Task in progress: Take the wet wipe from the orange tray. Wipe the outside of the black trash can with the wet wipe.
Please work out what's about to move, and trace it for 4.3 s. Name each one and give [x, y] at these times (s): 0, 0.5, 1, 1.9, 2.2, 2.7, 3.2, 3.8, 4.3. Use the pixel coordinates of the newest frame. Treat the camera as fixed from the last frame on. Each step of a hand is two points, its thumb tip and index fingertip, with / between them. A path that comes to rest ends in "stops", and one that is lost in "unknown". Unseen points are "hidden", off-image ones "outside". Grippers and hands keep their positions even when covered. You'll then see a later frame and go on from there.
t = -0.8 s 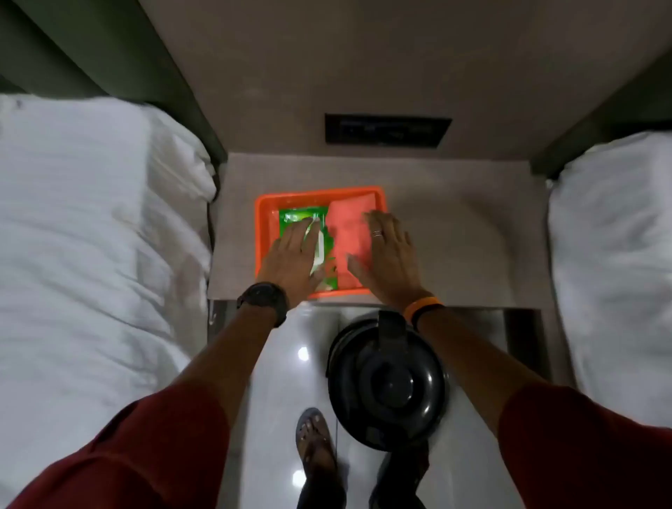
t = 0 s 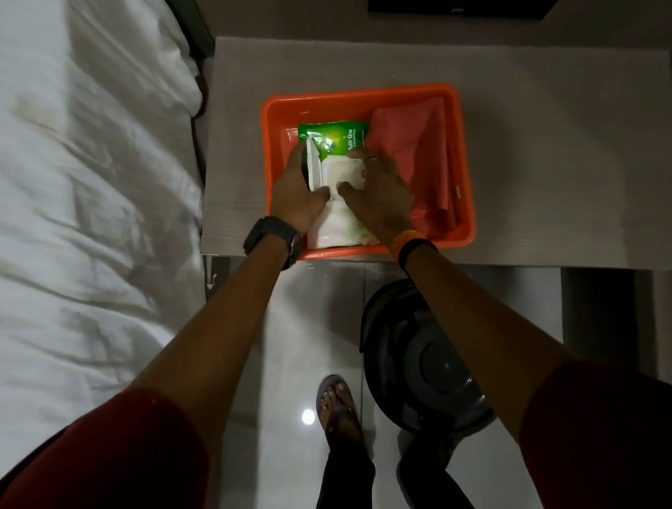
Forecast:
green wet wipes pack: [336, 180] [341, 179] [338, 182] [322, 175] stops
white wet wipe: [342, 176] [397, 167] [464, 219] [556, 368] [562, 362] [583, 377] [487, 379] [463, 357] [503, 355]
black pedal trash can with lid: [430, 359] [430, 359] [430, 359] [430, 359] [430, 359] [430, 351] [451, 375] [448, 379] [452, 382]
left hand: [329, 190]/[306, 142] [332, 214]/[343, 172] [393, 209]/[393, 204] [557, 356]/[558, 347] [501, 345]/[517, 335] [499, 412]/[498, 378] [450, 415]/[452, 403] [435, 422]/[443, 416] [437, 423]/[442, 425]
right hand: [343, 191]/[352, 160] [404, 173]/[405, 169] [474, 238]/[457, 237] [571, 352]/[560, 343] [596, 353]/[586, 348] [588, 381]/[601, 372] [478, 408]/[472, 377] [459, 388]/[446, 360] [498, 369]/[499, 347]

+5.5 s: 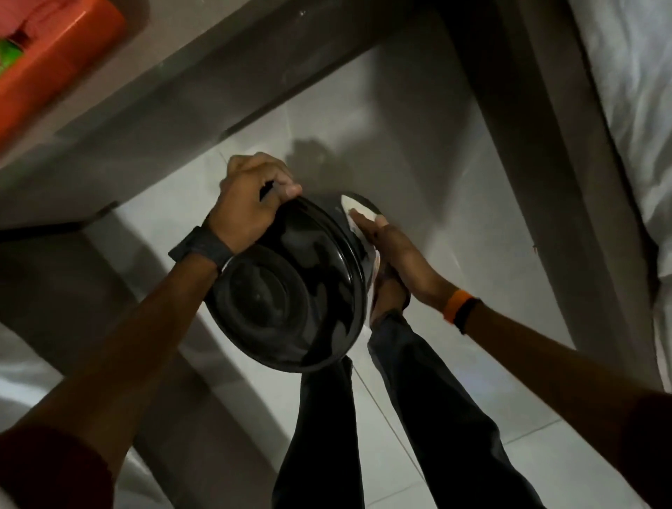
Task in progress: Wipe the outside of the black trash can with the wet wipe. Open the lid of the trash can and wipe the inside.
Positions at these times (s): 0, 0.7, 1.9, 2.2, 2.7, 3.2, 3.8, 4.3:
white wet wipe: [359, 217] [339, 226] [326, 205] [401, 195] [409, 187] [370, 251] [402, 289] [308, 253]
black pedal trash can with lid: [296, 275] [314, 251] [301, 237] [299, 229] [301, 226] [277, 201] [278, 224] [278, 224]
left hand: [290, 186]/[292, 188] [279, 161]/[258, 191] [301, 164]/[282, 184] [303, 155]/[285, 176] [323, 148]/[301, 170] [356, 262]/[352, 207] [341, 277]/[311, 207] outside
right hand: [371, 223]/[357, 228] [348, 249]/[328, 224] [327, 255]/[317, 214] [384, 209]/[393, 191] [403, 188]/[397, 190] [370, 266]/[370, 254] [420, 293]/[419, 279] [319, 260]/[317, 252]

